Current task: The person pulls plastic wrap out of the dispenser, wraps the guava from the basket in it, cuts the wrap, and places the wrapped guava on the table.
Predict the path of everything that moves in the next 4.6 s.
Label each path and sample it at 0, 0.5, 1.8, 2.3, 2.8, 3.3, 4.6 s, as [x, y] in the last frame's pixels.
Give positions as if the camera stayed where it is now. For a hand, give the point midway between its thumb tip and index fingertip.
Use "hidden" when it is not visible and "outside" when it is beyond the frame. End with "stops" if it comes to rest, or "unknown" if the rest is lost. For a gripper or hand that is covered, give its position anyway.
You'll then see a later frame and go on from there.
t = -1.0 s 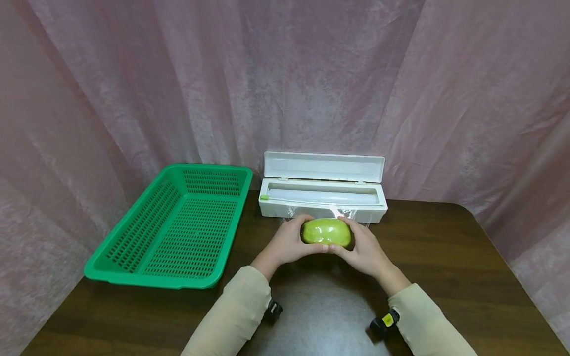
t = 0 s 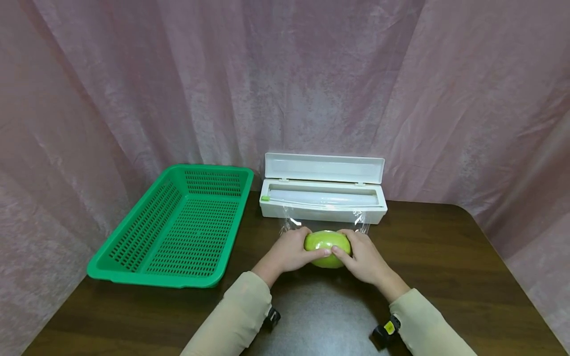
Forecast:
green guava: [328, 248] [327, 254] [324, 248] [323, 245] [322, 240] [320, 236] [317, 239]
clear plastic wrap sheet: [325, 223] [324, 227] [322, 225] [322, 223] [322, 220] [318, 219] [288, 222]
left hand: [318, 244] [318, 248] [319, 244] [317, 244] [313, 239] [311, 232] [280, 201]
right hand: [332, 240] [331, 244] [324, 249] [324, 245] [324, 240] [323, 236] [304, 219]

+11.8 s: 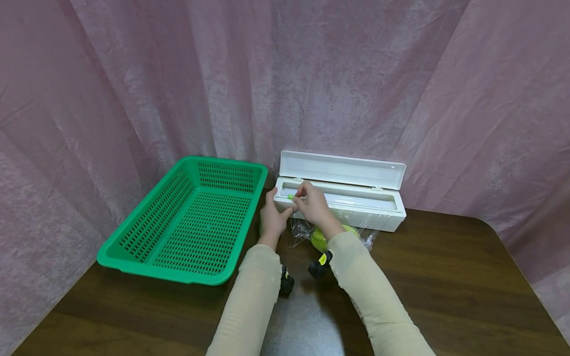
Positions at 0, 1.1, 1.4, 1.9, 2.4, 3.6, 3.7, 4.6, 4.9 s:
small green slide cutter: [291, 197] [294, 197] [295, 197] [297, 198] [298, 198] [300, 199] [301, 198] [305, 199] [306, 199]

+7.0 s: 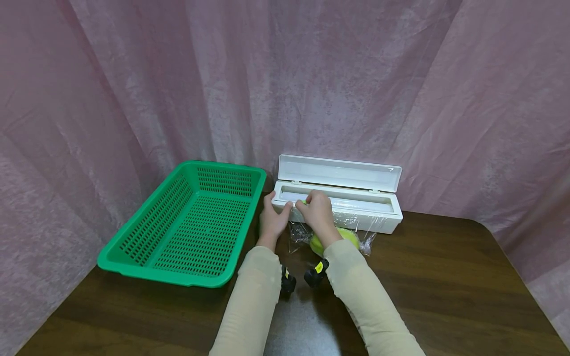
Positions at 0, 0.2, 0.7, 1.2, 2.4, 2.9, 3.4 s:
small green slide cutter: [305, 202] [305, 202] [308, 202] [308, 202] [311, 202] [316, 202] [320, 203]
right hand: [300, 203] [300, 204] [303, 204] [303, 203] [305, 202] [308, 203] [311, 203]

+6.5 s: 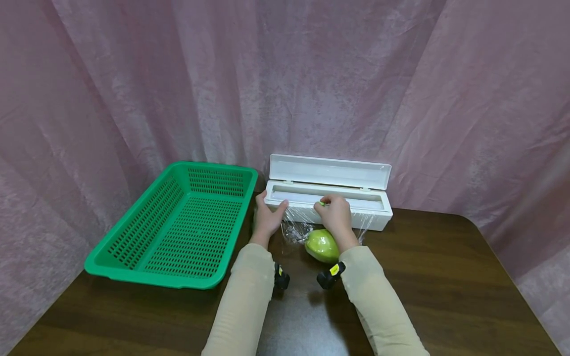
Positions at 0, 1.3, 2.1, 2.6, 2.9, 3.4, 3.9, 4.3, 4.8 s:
small green slide cutter: [322, 204] [326, 204] [328, 204] [330, 204] [331, 204] [335, 204] [338, 205] [338, 206] [345, 206]
right hand: [316, 203] [318, 203] [320, 202] [322, 203] [323, 203] [327, 204] [328, 205] [328, 205] [336, 205]

